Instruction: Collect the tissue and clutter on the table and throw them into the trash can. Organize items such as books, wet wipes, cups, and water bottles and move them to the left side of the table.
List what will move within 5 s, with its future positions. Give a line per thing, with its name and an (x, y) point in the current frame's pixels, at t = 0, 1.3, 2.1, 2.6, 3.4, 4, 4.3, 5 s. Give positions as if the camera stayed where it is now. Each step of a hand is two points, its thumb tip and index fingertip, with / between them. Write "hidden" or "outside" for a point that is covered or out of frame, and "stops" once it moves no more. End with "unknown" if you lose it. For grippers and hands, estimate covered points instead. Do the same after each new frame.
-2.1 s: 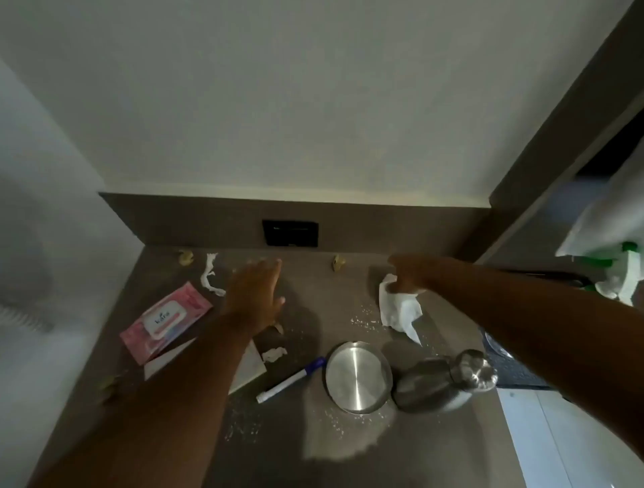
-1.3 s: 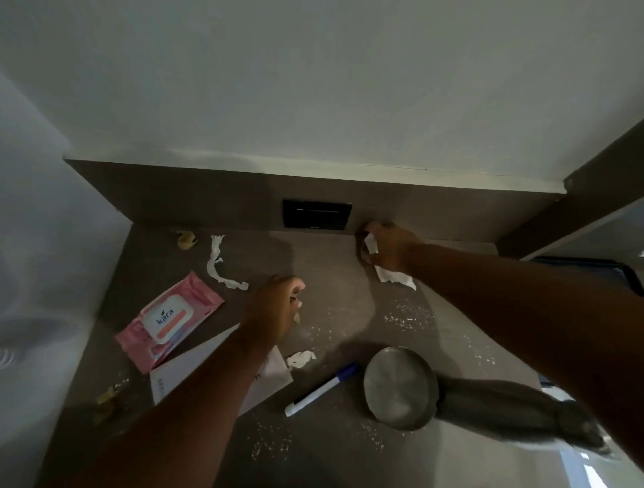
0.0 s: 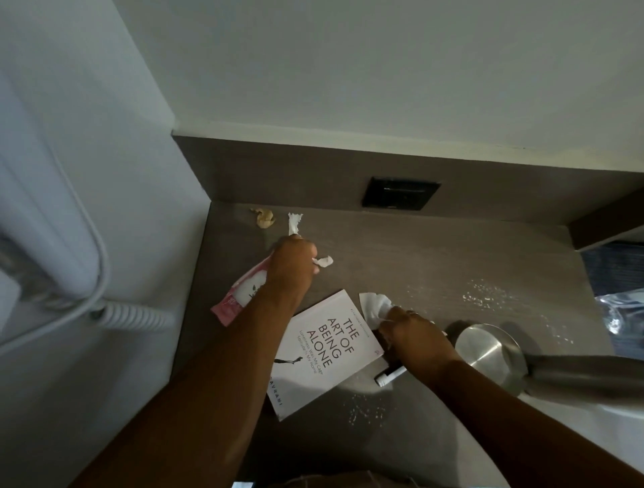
crumpled white tissue with scraps: (375, 308) (341, 275) (386, 320) (412, 324) (564, 459) (450, 409) stops
twisted tissue strip with scraps: (300, 239) (203, 361) (223, 355) (371, 421) outside (462, 416) (492, 424) hidden
left hand: (320, 260)/(312, 250) (208, 362)/(202, 352) (222, 366)/(198, 360) (287, 386)/(277, 364) outside (463, 430)/(461, 415) (492, 443)/(486, 430) outside
right hand: (383, 338)/(378, 327) (362, 313)/(352, 311) (414, 383)/(403, 388) (454, 418)/(440, 412) outside (492, 434)/(487, 412) (536, 459)/(519, 437) outside

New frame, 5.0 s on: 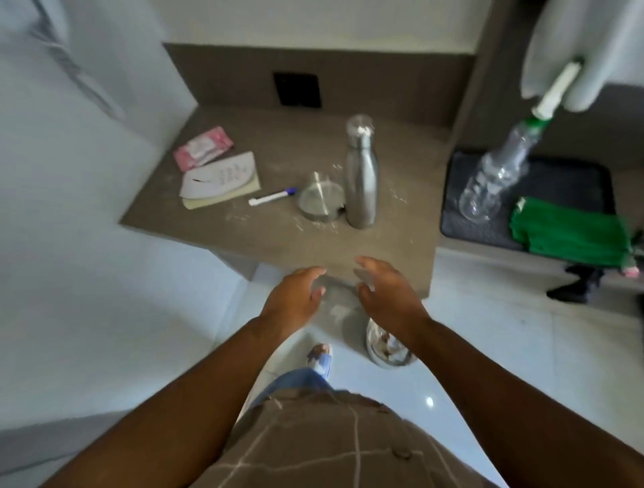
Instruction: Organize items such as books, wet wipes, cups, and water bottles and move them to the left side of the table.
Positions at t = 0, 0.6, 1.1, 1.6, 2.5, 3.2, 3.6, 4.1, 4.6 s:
white paperback book: (219, 180) (219, 180) (228, 182) (219, 163) (204, 119) (200, 117) (201, 133) stops
pink wet wipes pack: (203, 148) (203, 148) (203, 148) (203, 148) (203, 148) (203, 148) (199, 148) (185, 130) (200, 102)
round steel dish: (321, 198) (321, 198) (323, 174) (299, 128) (262, 119) (230, 105) (226, 107) (226, 107) (225, 100)
left hand: (318, 283)/(319, 264) (226, 187)/(221, 168) (229, 200)/(230, 160) (224, 163)/(212, 130) (211, 120)/(193, 109) (200, 130)/(187, 122) (180, 157)/(183, 165) (160, 122)/(168, 131) (194, 119)/(189, 107)
right hand: (358, 280)/(355, 253) (289, 209)/(299, 198) (303, 200)/(303, 194) (284, 159)/(283, 149) (257, 152)/(255, 141) (230, 139)/(230, 127) (219, 136)/(219, 143) (205, 142)/(205, 143) (211, 105)/(211, 106)

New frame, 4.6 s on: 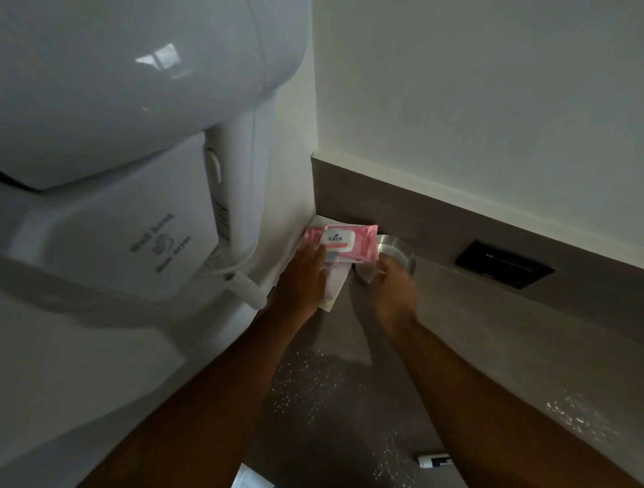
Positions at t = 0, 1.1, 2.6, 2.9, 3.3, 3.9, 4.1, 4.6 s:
round steel dish: (387, 258) (352, 287) (315, 266) stops
marker with blue cap: (436, 461) (436, 461) (477, 459) (475, 457) (401, 345) (318, 268) (319, 258) (320, 260)
steel water bottle: outside outside outside outside outside (419, 233) (407, 226) (404, 212)
left hand: (330, 268)/(322, 242) (305, 272)/(298, 256) (477, 478)/(456, 446) (465, 462)/(453, 445) (397, 364)/(380, 360) (307, 262)/(300, 266) (305, 259)/(299, 266) (316, 259)/(305, 261)
right hand: (374, 272)/(369, 267) (361, 340)/(362, 321) outside outside (596, 473)/outside (390, 251)/(433, 219) (380, 249)/(419, 214) (377, 242)/(425, 221)

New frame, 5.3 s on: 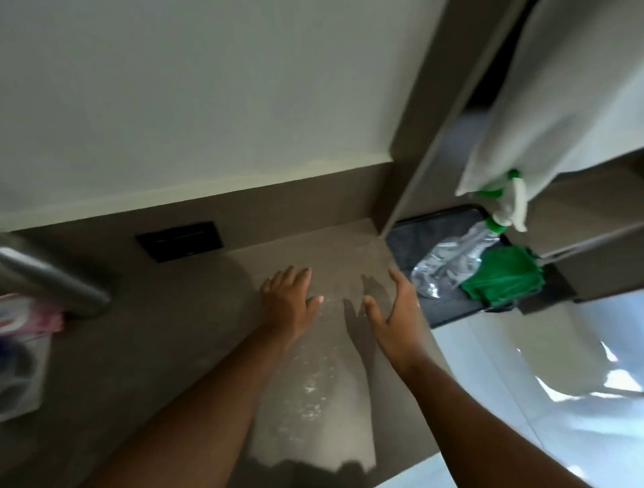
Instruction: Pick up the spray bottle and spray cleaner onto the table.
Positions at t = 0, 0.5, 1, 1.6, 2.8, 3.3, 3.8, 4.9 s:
clear spray bottle: (465, 252) (465, 252) (463, 249) (507, 338) outside outside outside (467, 250)
left hand: (320, 295)/(306, 266) (385, 268)/(378, 240) (383, 267)/(377, 238) (366, 293)/(353, 256) outside/(42, 463) outside/(49, 461) outside/(60, 457) (342, 265)/(324, 240)
right hand: (366, 297)/(391, 268) (472, 222)/(505, 207) (478, 203)/(481, 204) (543, 271)/(544, 256) outside outside outside (492, 193)/(499, 200)

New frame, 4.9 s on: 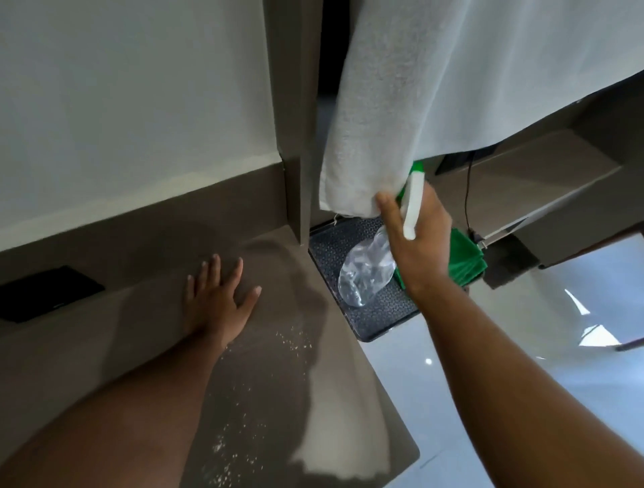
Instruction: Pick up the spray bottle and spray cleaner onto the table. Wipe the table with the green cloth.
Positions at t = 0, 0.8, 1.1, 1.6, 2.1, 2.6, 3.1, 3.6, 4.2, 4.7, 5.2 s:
green cloth: (463, 259) (463, 259) (452, 263) (403, 347) (311, 361) (247, 293) (302, 286) (275, 353) (172, 418) (182, 481) (391, 396)
left hand: (255, 286)/(236, 259) (253, 286)/(233, 260) (255, 286)/(235, 259) (256, 285)/(237, 260) (255, 287)/(235, 259) (87, 354)/(59, 336) (84, 352)/(59, 330) (82, 355)/(61, 331) (81, 357)/(62, 332) (84, 355)/(64, 331) (87, 353)/(67, 330)
right hand: (379, 190)/(398, 194) (399, 258)/(391, 244) (420, 260)/(419, 260) (406, 324)/(399, 320) (288, 365)/(301, 320) (212, 306)/(221, 271) (274, 287)/(284, 257) (251, 356)/(252, 317) (139, 451)/(137, 402) outside/(150, 442) (368, 416)/(381, 381)

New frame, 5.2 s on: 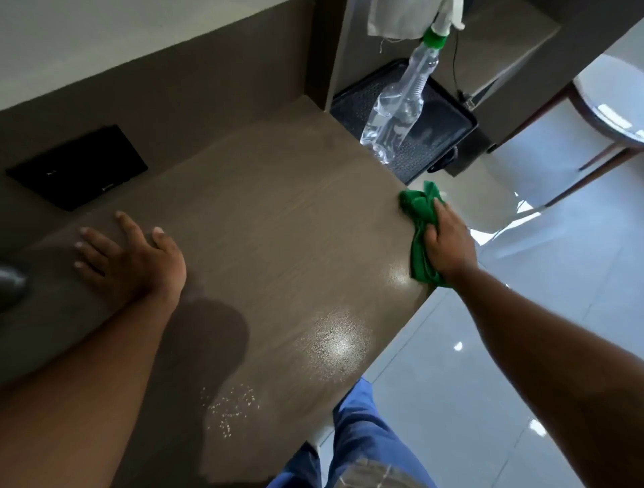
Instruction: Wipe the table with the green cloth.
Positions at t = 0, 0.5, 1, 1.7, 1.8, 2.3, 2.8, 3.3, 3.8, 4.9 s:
green cloth: (425, 233) (367, 272) (213, 221) (206, 270) (189, 345) (347, 302) outside (338, 296) (107, 474) outside
left hand: (154, 235)/(119, 222) (157, 237)/(123, 221) (112, 280)/(76, 263) outside outside outside outside outside outside outside
right hand: (428, 228)/(430, 205) (345, 271)/(349, 234) (186, 242)/(177, 208) (181, 287)/(161, 254) (166, 387)/(135, 354) (340, 310)/(329, 275) outside/(165, 474) (319, 299)/(319, 263) (102, 485)/(69, 446) (195, 338)/(182, 293)

